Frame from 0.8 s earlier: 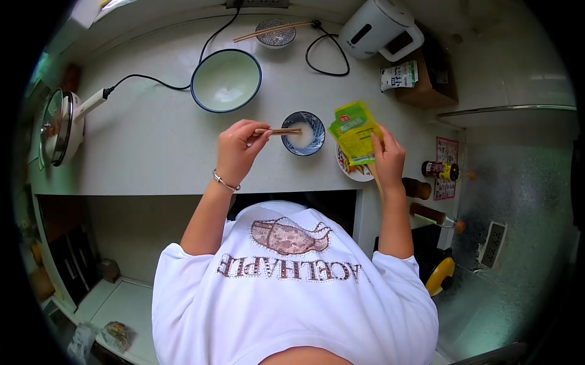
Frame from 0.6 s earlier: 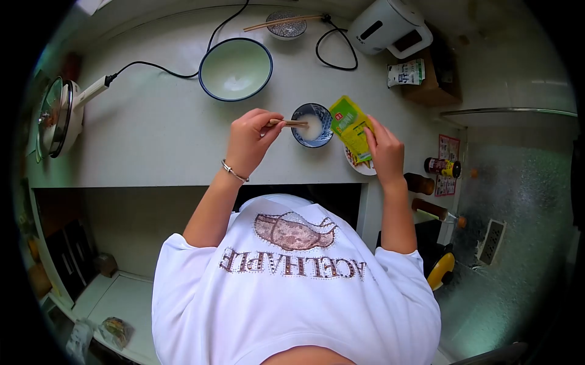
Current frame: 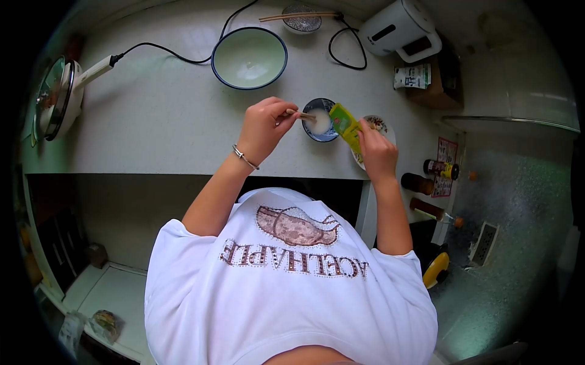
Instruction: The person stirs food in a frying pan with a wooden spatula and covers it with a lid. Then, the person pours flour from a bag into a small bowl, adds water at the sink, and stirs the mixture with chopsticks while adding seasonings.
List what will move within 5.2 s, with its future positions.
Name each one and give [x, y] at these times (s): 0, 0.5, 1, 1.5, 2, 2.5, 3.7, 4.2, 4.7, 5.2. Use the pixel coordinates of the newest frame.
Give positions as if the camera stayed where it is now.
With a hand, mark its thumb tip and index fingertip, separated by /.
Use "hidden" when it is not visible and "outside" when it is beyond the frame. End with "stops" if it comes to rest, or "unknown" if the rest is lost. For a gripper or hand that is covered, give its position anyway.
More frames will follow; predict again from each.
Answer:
green and yellow seasoning packet: [347, 127] [344, 127] [344, 128] [348, 128] [353, 127] [397, 129] [420, 101] stops
pair of light wooden chopsticks: [292, 114] [293, 113] [293, 114] [295, 114] [296, 116] [305, 116] [337, 119] [362, 144] stops
left hand: [297, 115]/[296, 110] [297, 115]/[297, 110] [295, 116]/[295, 110] [299, 116]/[297, 110] [295, 117]/[295, 111] [299, 116]/[300, 112] [334, 124]/[333, 118] [334, 140]/[335, 126] [295, 143]/[295, 138] [300, 125]/[300, 118]
right hand: [361, 134]/[363, 121] [360, 135]/[361, 121] [360, 135]/[361, 122] [362, 135]/[364, 123] [366, 134]/[369, 123] [409, 137]/[408, 132] [414, 119]/[416, 121] [363, 144]/[361, 140] [369, 137]/[366, 134] [368, 136]/[364, 134]

